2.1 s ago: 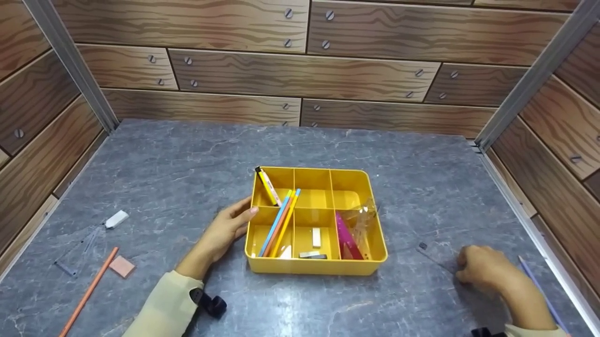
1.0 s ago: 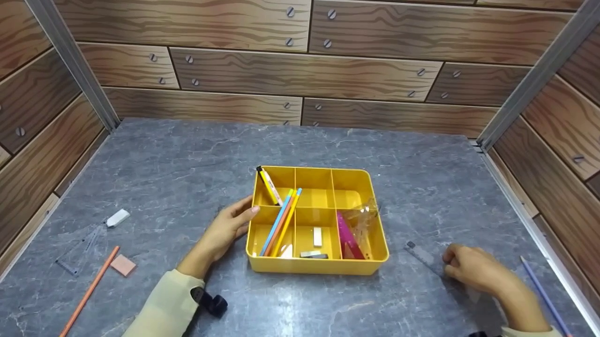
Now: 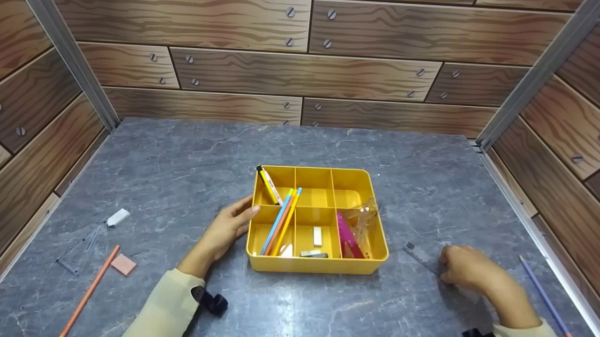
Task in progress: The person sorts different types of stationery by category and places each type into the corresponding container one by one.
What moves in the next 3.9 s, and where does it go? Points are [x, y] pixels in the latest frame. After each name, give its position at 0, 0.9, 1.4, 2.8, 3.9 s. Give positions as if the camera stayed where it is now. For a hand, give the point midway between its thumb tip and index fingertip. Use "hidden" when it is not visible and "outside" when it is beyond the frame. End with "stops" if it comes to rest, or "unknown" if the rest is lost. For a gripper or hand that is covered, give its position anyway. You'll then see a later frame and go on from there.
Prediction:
clear plastic ruler: [432, 260] [429, 259] [419, 235] [378, 201] [364, 222]

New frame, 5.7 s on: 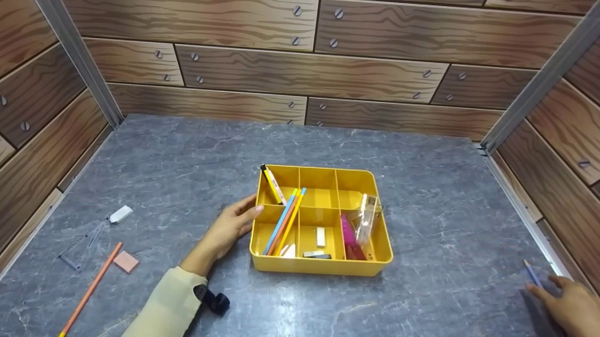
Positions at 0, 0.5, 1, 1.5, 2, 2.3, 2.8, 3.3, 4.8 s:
purple pencil: [543, 290] [531, 287] [521, 285] [482, 255] [455, 235] [435, 226] [392, 211] [342, 205] [285, 228]

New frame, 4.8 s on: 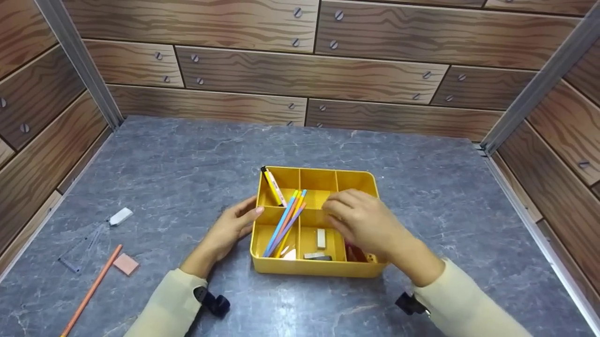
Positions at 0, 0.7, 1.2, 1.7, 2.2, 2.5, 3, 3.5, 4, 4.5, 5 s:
white eraser: [120, 216] [120, 216] [120, 216] [120, 216] [120, 216] [120, 216] [120, 216] [128, 215] [136, 214] [144, 212] [169, 200]
left hand: [272, 205] [272, 205] [272, 205] [272, 205] [266, 203] [251, 199] [190, 192] [155, 207] [145, 216] [157, 213] [182, 202]
right hand: [331, 218] [375, 204] [391, 206] [386, 213] stops

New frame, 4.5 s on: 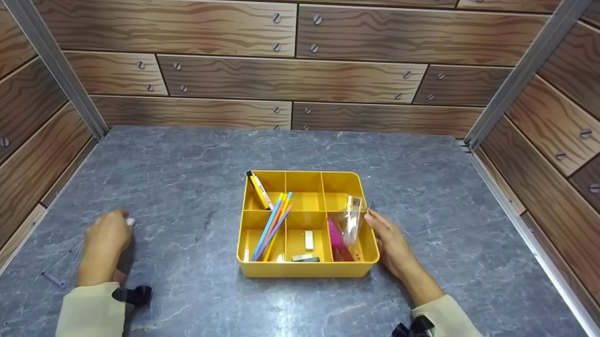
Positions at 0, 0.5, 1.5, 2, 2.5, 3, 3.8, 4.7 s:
white eraser: [128, 222] [153, 208] [217, 198] [262, 202] [292, 214] [311, 231] [300, 246] [297, 247]
left hand: [143, 222] [168, 210] [231, 200] [274, 204] [304, 215] [318, 234] [315, 235] [248, 216]

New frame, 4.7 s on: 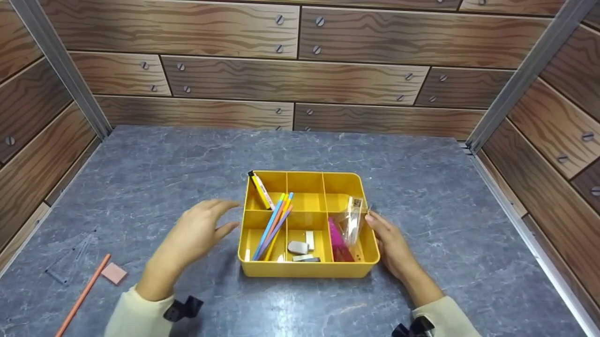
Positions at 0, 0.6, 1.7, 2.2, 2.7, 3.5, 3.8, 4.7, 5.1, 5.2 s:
pink eraser: [113, 273] hidden hidden [117, 273] [128, 270] [168, 246] [189, 238] [237, 225] [258, 218] [263, 218]
left hand: [249, 216] [194, 229] [165, 262] [145, 273] [152, 269] [189, 247] [208, 242] [255, 230] [273, 224] [277, 223]

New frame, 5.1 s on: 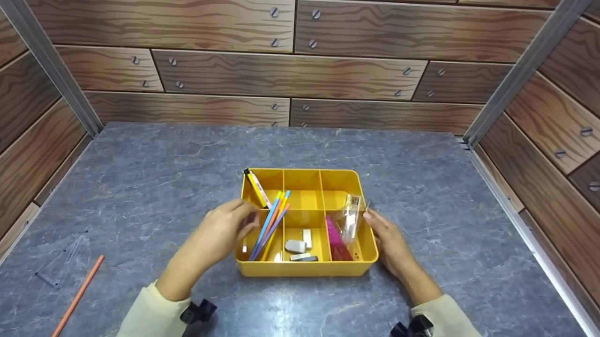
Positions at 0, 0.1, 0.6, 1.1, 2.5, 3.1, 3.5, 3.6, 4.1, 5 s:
pink eraser: [254, 217] [259, 217] hidden hidden [309, 245] stops
orange pencil: [75, 301] [75, 301] [75, 301] [75, 301] [75, 301] [75, 301] [75, 301] [75, 301] [81, 296] [158, 257]
left hand: [270, 223] [274, 222] [306, 232] [324, 242] [239, 229] [146, 253] [113, 277] [111, 279] [111, 275] [181, 230]

